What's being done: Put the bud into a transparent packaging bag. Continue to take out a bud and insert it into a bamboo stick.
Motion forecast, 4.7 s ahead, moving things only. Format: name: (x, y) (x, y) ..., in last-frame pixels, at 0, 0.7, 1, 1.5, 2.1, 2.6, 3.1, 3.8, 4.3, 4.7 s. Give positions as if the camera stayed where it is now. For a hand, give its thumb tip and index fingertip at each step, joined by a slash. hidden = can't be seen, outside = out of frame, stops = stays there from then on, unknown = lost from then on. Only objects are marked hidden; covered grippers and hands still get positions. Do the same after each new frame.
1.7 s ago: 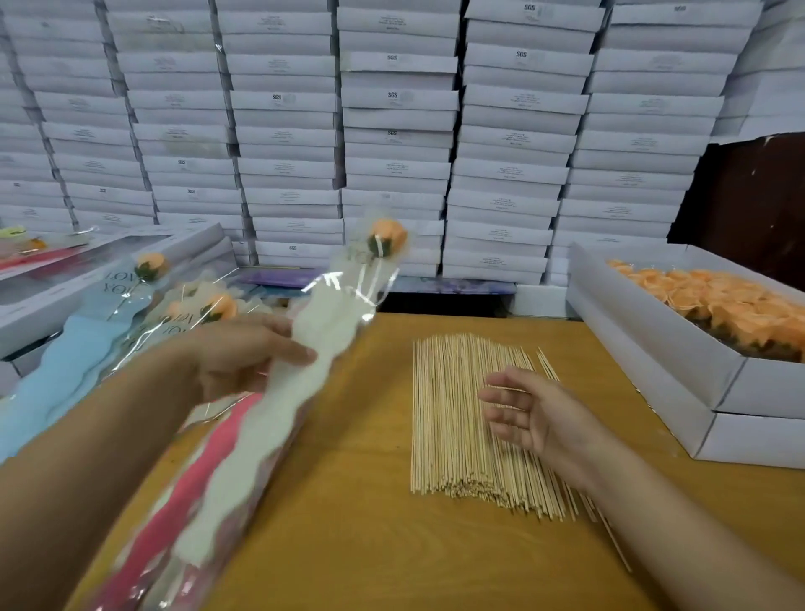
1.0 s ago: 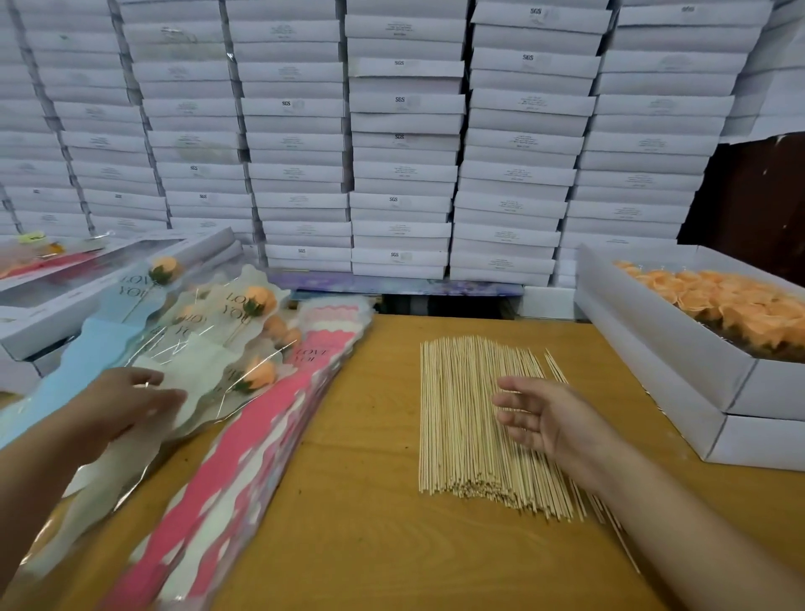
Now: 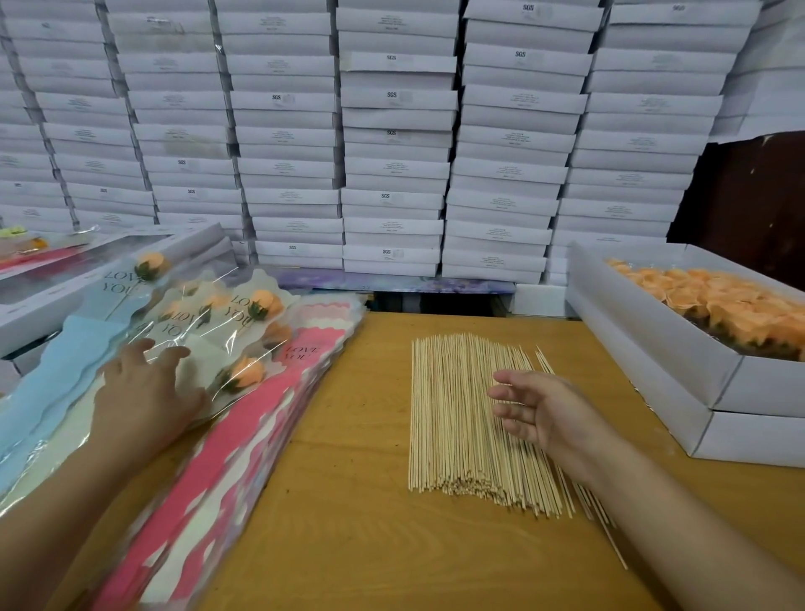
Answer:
orange rose in clear and cream sleeve: (163, 397) (164, 401) (161, 399) (163, 394) (184, 380) stops
left hand: (201, 396)/(183, 360) (175, 395)/(177, 411) (191, 397)/(185, 405) (218, 368)/(206, 356) (404, 394)/(391, 374) (431, 410)/(418, 389) stops
right hand: (506, 376)/(489, 377) (505, 381)/(488, 378) (505, 382)/(488, 380) (507, 382)/(490, 378) (533, 372)/(518, 369) (546, 356)/(536, 344) (701, 310)/(718, 322) (712, 331)/(719, 342) (741, 335)/(748, 337) (760, 274)/(760, 270)

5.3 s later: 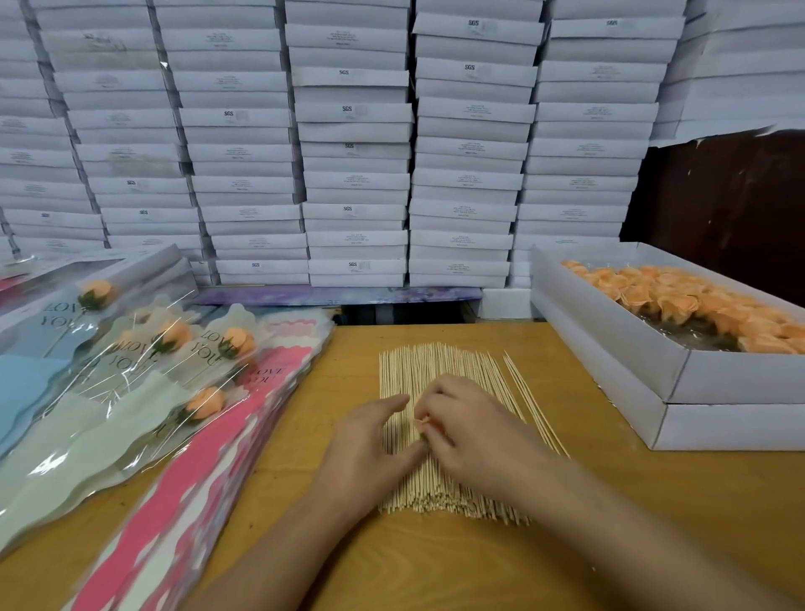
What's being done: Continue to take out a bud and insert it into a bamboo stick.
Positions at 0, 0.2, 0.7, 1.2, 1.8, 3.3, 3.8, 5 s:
orange rose bud: (425, 422) (411, 430) (386, 400) (383, 399) (372, 395) (328, 371) stops
thin bamboo stick: hidden hidden hidden hidden (498, 435) (505, 459) (504, 461) (496, 440)
left hand: (429, 439)/(415, 390) (426, 443)/(441, 417) (406, 413)/(401, 400) (402, 405)/(397, 397) (391, 402)/(387, 396) (341, 377)/(353, 374) stops
right hand: (415, 417)/(408, 414) (408, 423)/(397, 419) (472, 422)/(499, 449) (480, 429)/(499, 438) (490, 424)/(498, 447) (506, 465)/(501, 473) (502, 464)/(498, 477) (483, 431)/(486, 457)

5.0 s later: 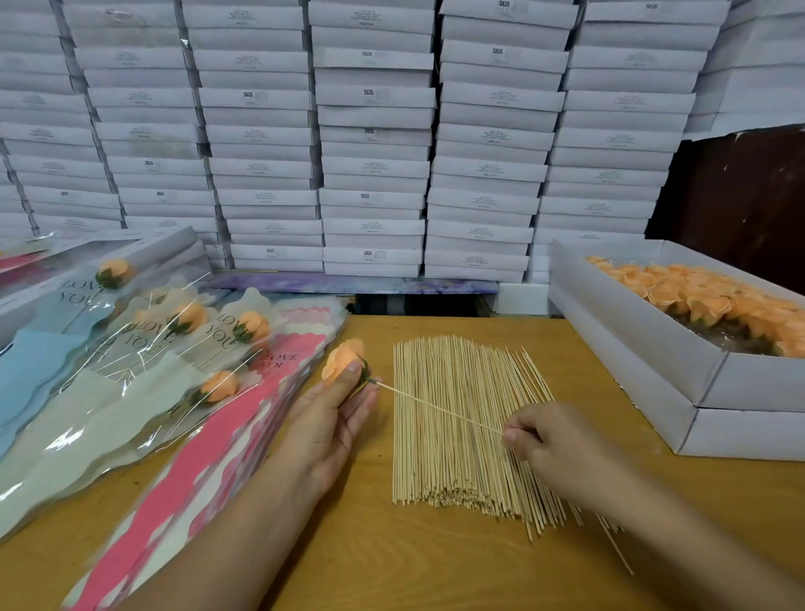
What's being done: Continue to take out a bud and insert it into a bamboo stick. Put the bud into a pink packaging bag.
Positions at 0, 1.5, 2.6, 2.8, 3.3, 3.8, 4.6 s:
orange rose bud: (345, 363) (346, 364) (429, 277) (431, 278) (431, 278) (440, 265) (480, 295)
pink LOVE YOU sleeve: (203, 447) (203, 447) (229, 436) (230, 437) (248, 440) (353, 470) (461, 526)
left hand: (359, 370)/(368, 367) (360, 370)/(369, 368) (262, 397)/(250, 419) (258, 398)/(256, 409) (258, 396)/(265, 397) (364, 411)/(354, 418) (529, 512)/(492, 494)
right hand: (502, 427)/(504, 454) (493, 426)/(501, 452) (495, 432)/(487, 434) (496, 431)/(489, 432) (497, 430)/(490, 430) (489, 427)/(474, 422) (497, 423)/(489, 429)

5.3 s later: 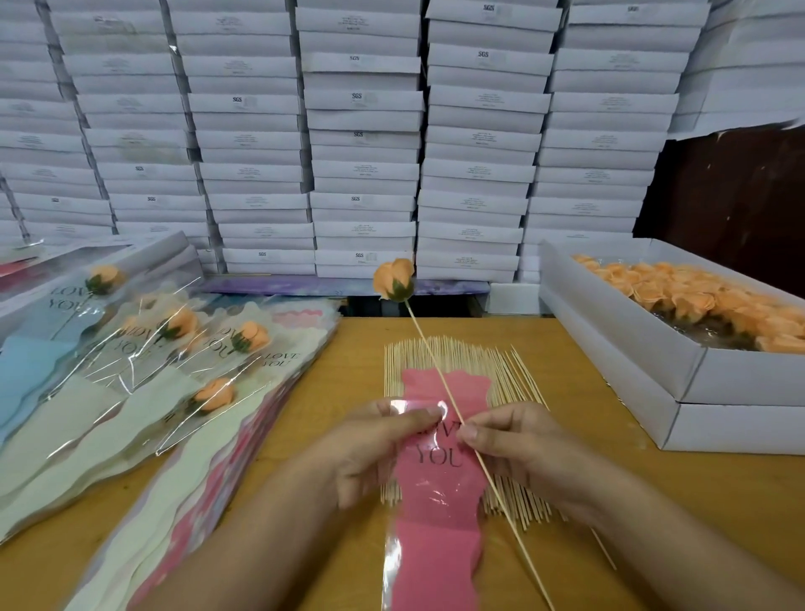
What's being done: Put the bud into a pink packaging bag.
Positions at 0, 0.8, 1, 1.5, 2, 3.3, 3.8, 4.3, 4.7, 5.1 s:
orange rose bud: (395, 280) (441, 261) (435, 264) (433, 262) (452, 254) (459, 161) (472, 154) (462, 160) (450, 172) (422, 182)
thin bamboo stick: (475, 450) (489, 436) (487, 440) (485, 438) (498, 411) (447, 302) (451, 295) (443, 300) (434, 312) (428, 323)
pink LOVE YOU sleeve: (436, 535) (443, 556) (436, 558) (426, 557) (423, 564) (425, 570) (425, 574) (424, 573) (425, 571) (436, 561)
left hand: (444, 419)/(445, 422) (444, 449)/(448, 441) (445, 451)/(445, 444) (443, 443)/(437, 424) (451, 448)/(434, 424) (461, 462)/(446, 433) (462, 464)/(451, 438) (465, 464)/(449, 436) (461, 462)/(447, 434) (451, 444)/(445, 432)
right hand: (454, 432)/(445, 440) (472, 411)/(459, 413) (469, 412)/(458, 416) (469, 412)/(455, 415) (482, 385)/(477, 386) (444, 273)/(443, 277) (449, 266)/(448, 270) (440, 271)/(439, 276) (431, 284)/(428, 289) (420, 310)/(419, 314)

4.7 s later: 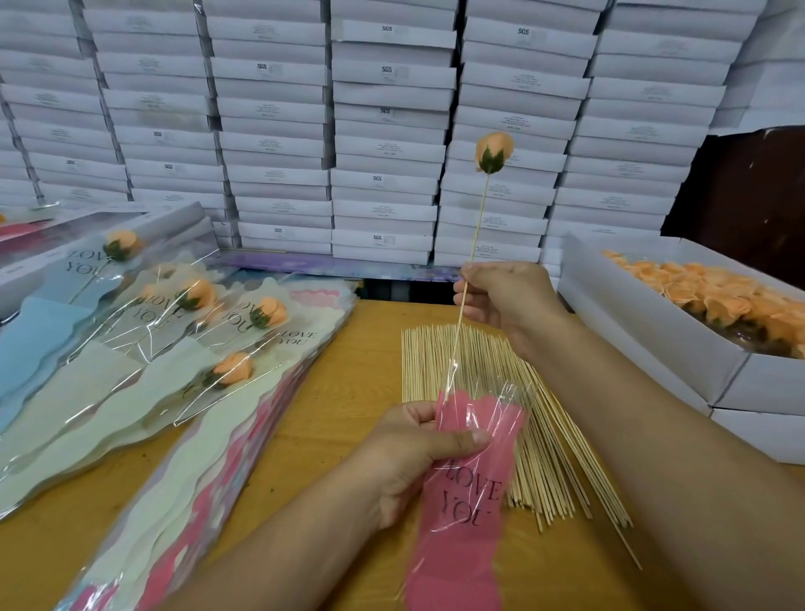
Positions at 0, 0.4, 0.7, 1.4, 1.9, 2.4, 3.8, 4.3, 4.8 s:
orange rose bud: (493, 152) (463, 161) (474, 171) (480, 192) (480, 189) (479, 183) (482, 238) (465, 273) (467, 286)
thin bamboo stick: (464, 299) (458, 309) (462, 321) (462, 341) (463, 336) (464, 332) (453, 404) (454, 436) (457, 452)
pink LOVE YOU sleeve: (455, 561) (466, 552) (469, 547) (469, 545) (466, 545) (466, 548) (459, 544) (466, 547) (466, 549)
left hand: (490, 453)/(471, 423) (479, 434)/(469, 421) (476, 421)/(473, 420) (471, 419)/(470, 419) (469, 416)/(470, 418) (472, 418)/(474, 422) (471, 414)/(471, 413) (470, 414)/(469, 414) (474, 420)/(469, 413)
right hand: (463, 269)/(459, 275) (450, 295)/(449, 300) (454, 310)/(452, 311) (453, 333)/(452, 332) (457, 322)/(455, 322) (454, 321)/(453, 322) (457, 339)/(458, 342) (454, 335)/(453, 337) (457, 317)/(460, 325)

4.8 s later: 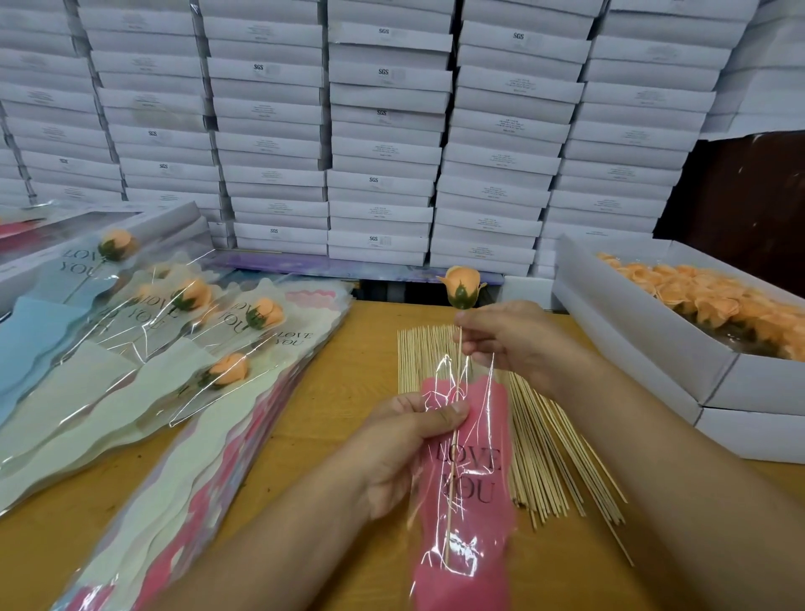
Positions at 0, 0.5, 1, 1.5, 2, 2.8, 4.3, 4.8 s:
orange rose bud: (463, 287) (444, 316) (454, 332) (445, 359) (439, 361) (436, 367) (411, 392) (433, 366)
thin bamboo stick: (453, 451) (450, 476) (453, 492) (435, 516) (440, 517) (427, 519) (427, 525) (448, 497)
pink LOVE YOU sleeve: (462, 547) (458, 542) (457, 550) (439, 544) (440, 547) (424, 537) (435, 522) (451, 497)
left hand: (470, 420)/(464, 413) (463, 414)/(466, 412) (471, 417)/(475, 421) (458, 417)/(463, 417) (461, 409)/(466, 401) (446, 376)/(456, 389) (418, 367)/(423, 358) (433, 366)/(450, 376)
right hand: (453, 318)/(456, 326) (436, 343)/(443, 353) (455, 297)/(439, 305) (449, 311)/(431, 330) (444, 342)/(422, 334) (438, 317)/(415, 344) (437, 402)/(434, 408) (451, 431)/(444, 418)

